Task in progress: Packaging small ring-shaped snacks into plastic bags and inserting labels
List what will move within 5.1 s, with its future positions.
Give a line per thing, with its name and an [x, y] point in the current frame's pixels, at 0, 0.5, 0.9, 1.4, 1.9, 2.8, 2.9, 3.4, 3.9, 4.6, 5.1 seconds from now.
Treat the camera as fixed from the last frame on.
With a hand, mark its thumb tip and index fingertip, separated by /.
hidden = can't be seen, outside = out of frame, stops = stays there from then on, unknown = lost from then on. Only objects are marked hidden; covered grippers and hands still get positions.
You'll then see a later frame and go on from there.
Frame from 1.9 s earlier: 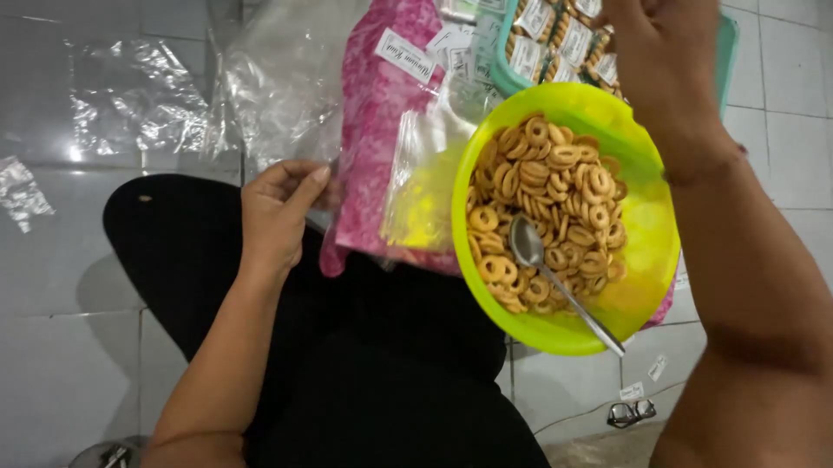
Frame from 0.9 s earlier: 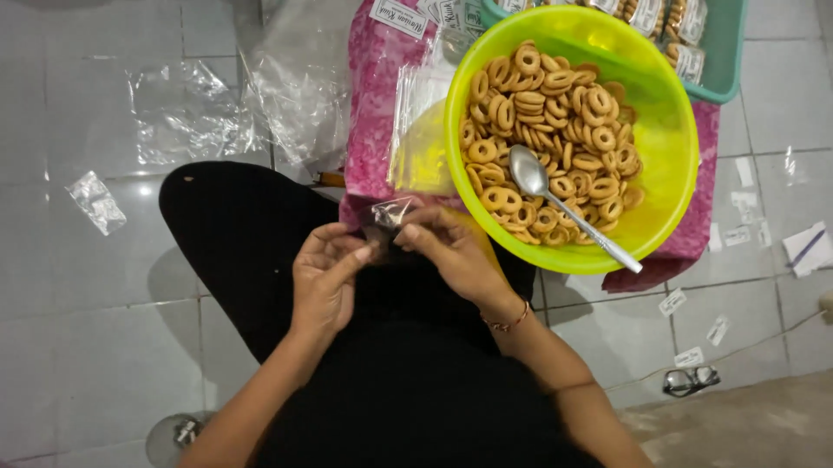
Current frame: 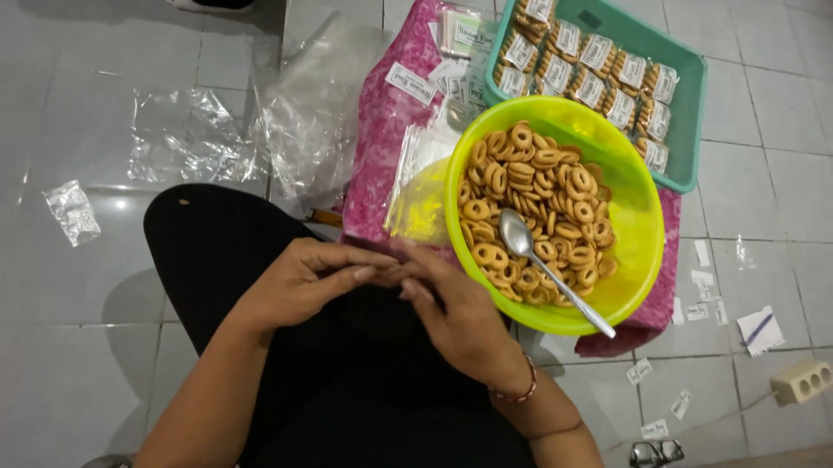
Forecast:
lime green bowl of ring snacks: [554, 216] [554, 216] [554, 216] [554, 216] [540, 213] [556, 198] [549, 195] [245, 268] [256, 278] stops
metal spoon: [549, 270] [549, 270] [549, 270] [549, 270] [549, 270] [547, 258] [532, 260] [257, 318] [263, 308] [279, 295] [279, 295]
small clear plastic bag: [385, 276] [393, 308] [424, 302] [433, 309] [383, 295] [224, 281] [191, 296] [6, 388] [157, 307] [182, 302] [204, 288]
teal tray of packaged snacks: [596, 81] [596, 81] [596, 81] [596, 81] [596, 81] [596, 81] [596, 81] [596, 81] [596, 81] [596, 81] [558, 78]
left hand: [370, 274]/[390, 262] [397, 281]/[409, 277] [440, 286]/[427, 276] [433, 277]/[441, 262] [374, 266]/[372, 246] [214, 264]/[205, 256] [169, 280]/[157, 274] outside [123, 290]/[105, 286] [132, 282]/[124, 283] [170, 278]/[156, 274]
right hand: [404, 287]/[399, 241] [444, 305]/[461, 237] [451, 313]/[478, 230] [465, 331]/[498, 278] [481, 301]/[471, 283] [637, 274]/[633, 229] [630, 282]/[634, 221] [381, 294]/[363, 253] [368, 296]/[357, 243] [486, 206]/[481, 204] [570, 136]/[567, 112]

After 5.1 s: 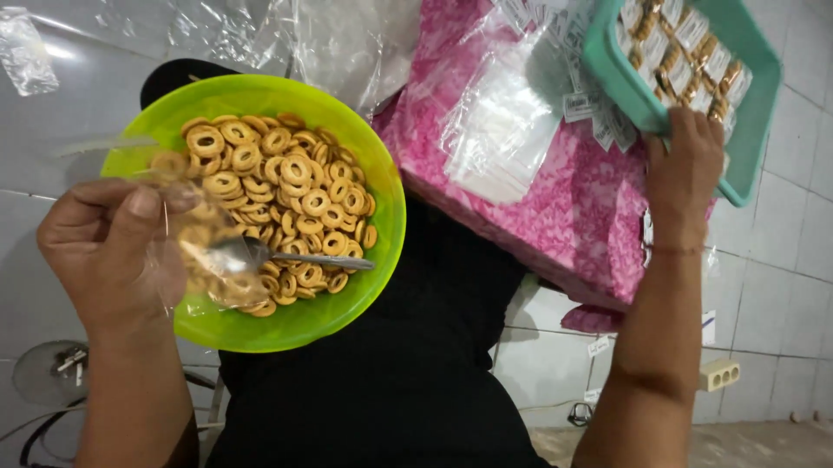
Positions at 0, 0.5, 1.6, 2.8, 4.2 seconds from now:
small clear plastic bag: [189, 224] [216, 227] [298, 256] [171, 158] [234, 211]
teal tray of packaged snacks: [683, 72] [637, 141] [661, 88] stops
left hand: [143, 204]/[123, 194] [179, 202]/[162, 192] [310, 233]/[299, 208] [172, 112]/[155, 85] [194, 152]/[207, 148]
right hand: [651, 141]/[666, 114] [610, 250]/[610, 227] [332, 213]/[328, 200] [325, 219]/[331, 198] [349, 237]/[345, 222]

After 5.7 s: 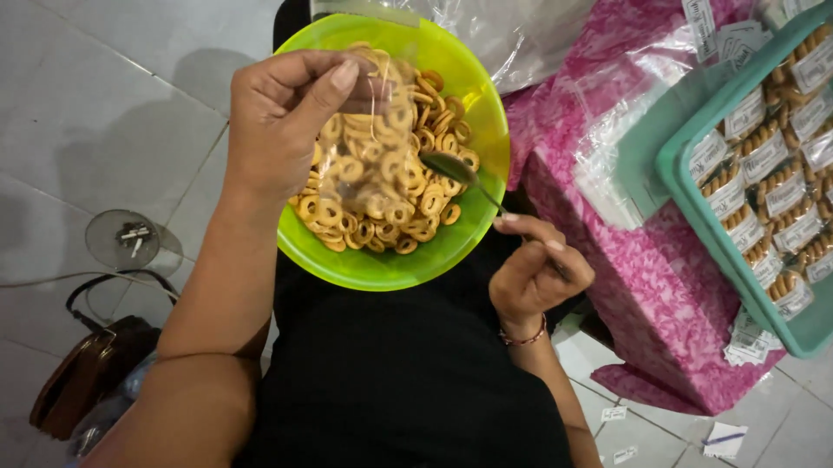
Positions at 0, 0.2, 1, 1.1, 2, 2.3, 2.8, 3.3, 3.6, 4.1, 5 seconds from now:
metal spoon: [496, 203] [482, 219] [496, 206] [514, 206] [511, 217] [509, 217] [584, 187] [470, 205] [508, 196] [531, 184] [582, 225]
small clear plastic bag: [364, 117] [343, 112] [333, 115] [335, 114] [362, 130] [373, 149] [399, 194] [423, 202] [434, 187] [431, 144] [384, 91]
ring-shaped snack: hidden hidden hidden hidden [441, 200] [438, 204] [471, 153] hidden hidden hidden [319, 108]
left hand: [349, 77]/[361, 60] [329, 68]/[340, 58] [312, 69]/[323, 59] [313, 70]/[322, 61] [351, 97]/[358, 86] [367, 113]/[376, 102] [411, 183]/[419, 168] [420, 188]/[444, 188] [434, 201]/[457, 177] [404, 145]/[410, 71] [301, 74]/[322, 74]
right hand: [536, 242]/[556, 246] [525, 238]/[543, 240] [544, 235]/[560, 237] [554, 233]/[572, 232] [559, 222]/[572, 215] [556, 214]/[572, 204] [659, 188]/[701, 183] [497, 214]/[486, 207] [551, 208]/[557, 194] [622, 186]/[619, 173] [665, 259]/[696, 247]

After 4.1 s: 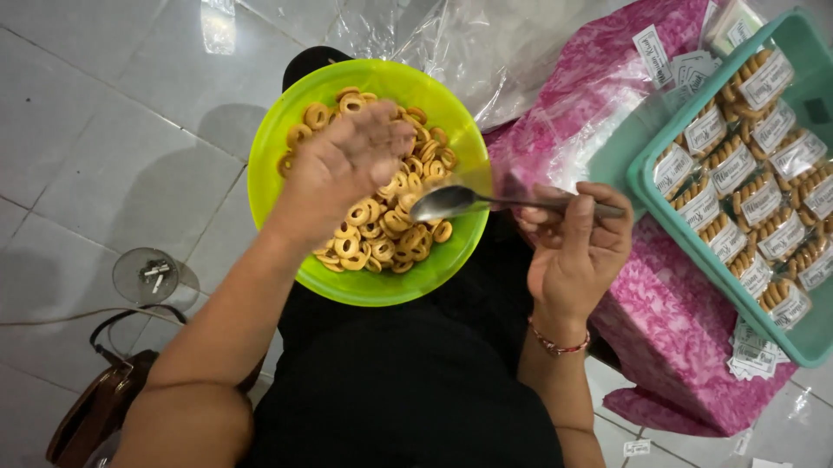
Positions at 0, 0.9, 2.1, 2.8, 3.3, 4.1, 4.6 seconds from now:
metal spoon: [510, 202] [557, 234] [474, 217] [461, 215] [570, 221] [510, 226] [592, 260]
small clear plastic bag: [416, 169] [376, 128] [380, 121] [391, 126] [408, 158] [481, 215] [494, 223]
ring-shaped snack: hidden [321, 145] [326, 143] [336, 146] [354, 171] [394, 208] [420, 232]
ring-shaped snack: hidden hidden hidden [399, 202] [490, 178] [427, 204] [455, 238]
left hand: [392, 170]/[396, 110] [305, 117]/[323, 116] [310, 116]/[327, 113] [337, 133]/[340, 116] [359, 164]/[365, 144] [429, 232]/[441, 202] [427, 240]/[443, 213]
right hand: [592, 199]/[589, 188] [635, 261]/[659, 248] [520, 219]/[524, 203] [518, 211]/[517, 195] [658, 241]/[672, 231] [574, 268]/[602, 255] [739, 370]/[772, 331]

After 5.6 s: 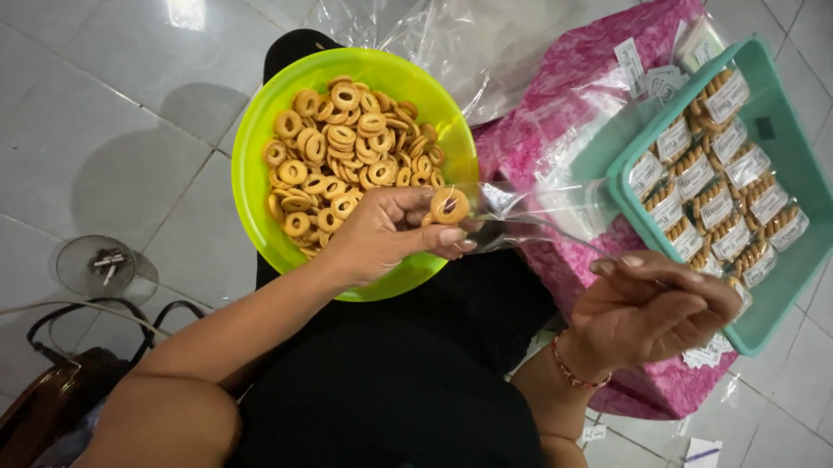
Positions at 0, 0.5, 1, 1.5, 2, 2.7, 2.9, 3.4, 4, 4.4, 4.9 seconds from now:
metal spoon: [566, 238] [560, 237] [575, 237] [572, 237] [561, 251] [528, 236] [458, 223] [391, 200] [410, 203] [412, 208] [421, 210]
small clear plastic bag: [508, 216] [497, 211] [506, 210] [505, 213] [503, 217] [325, 89] [318, 87] [317, 90] [323, 93] [329, 93] [331, 97]
ring-shaped snack: [433, 224] [440, 217] [445, 226] [446, 228] [439, 228] [291, 123] [282, 122] [283, 125] [290, 127] [296, 127] [297, 129]
ring-shaped snack: [449, 205] [440, 194] [453, 198] [444, 195] [433, 194] [259, 85] [251, 83] [254, 86] [262, 88] [269, 88] [270, 90]
left hand: [448, 239]/[465, 213] [426, 224]/[458, 192] [431, 208]/[457, 198] [437, 227]/[459, 202] [431, 209]/[450, 199] [266, 100]/[283, 84] [254, 95]/[276, 81] [261, 99]/[280, 83] [267, 101]/[291, 85] [273, 102]/[296, 86] [273, 105]/[298, 88]
right hand: [696, 309]/[696, 286] [664, 321]/[661, 288] [681, 336]/[685, 300] [698, 326]/[693, 294] [668, 324]/[650, 298] [623, 281]/[640, 250] [518, 227]/[521, 205] [435, 223]/[432, 204] [450, 225]/[447, 209] [443, 230]/[438, 217] [476, 207]/[467, 192]

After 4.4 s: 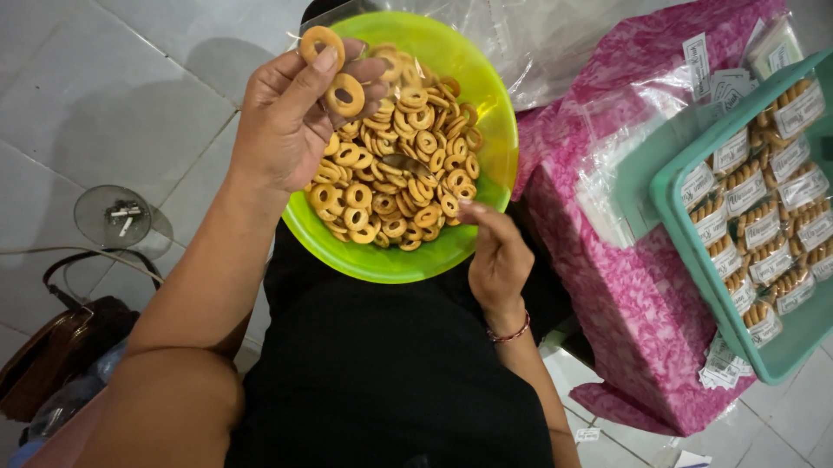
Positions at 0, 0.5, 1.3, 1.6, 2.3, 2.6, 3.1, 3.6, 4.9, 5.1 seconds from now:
metal spoon: [449, 195] [455, 198] [652, 235] [605, 219] [580, 215] [712, 250] [469, 231] [448, 204] [458, 203] [456, 208]
small clear plastic bag: [384, 62] [384, 67] [434, 130] [469, 155] [483, 180] [471, 147] [438, 119] [441, 115] stops
ring-shaped snack: [344, 95] [345, 97] [378, 149] [410, 171] [420, 183] hidden hidden hidden hidden hidden
ring-shaped snack: [321, 49] [322, 51] [370, 109] [408, 136] [422, 147] [393, 118] [354, 93] [360, 92] stops
ring-shaped snack: hidden [391, 178] [573, 165] [519, 168] [448, 182] [425, 154] [392, 134] [395, 131] stops
left hand: [325, 66]/[349, 51] [325, 68]/[350, 53] [374, 130]/[395, 114] [416, 159]/[434, 146] [431, 168]/[454, 151] [406, 145]/[421, 126] [367, 121]/[389, 98] [369, 119]/[388, 99] [376, 112]/[386, 101] [378, 110]/[384, 101]
right hand: [478, 222]/[474, 208] [513, 202]/[505, 185] [778, 289]/[789, 257] [711, 245]/[720, 222] [701, 294]/[700, 270] outside [516, 231]/[521, 209] [470, 229]/[471, 210] [517, 214]/[509, 191] [518, 221]/[509, 197]

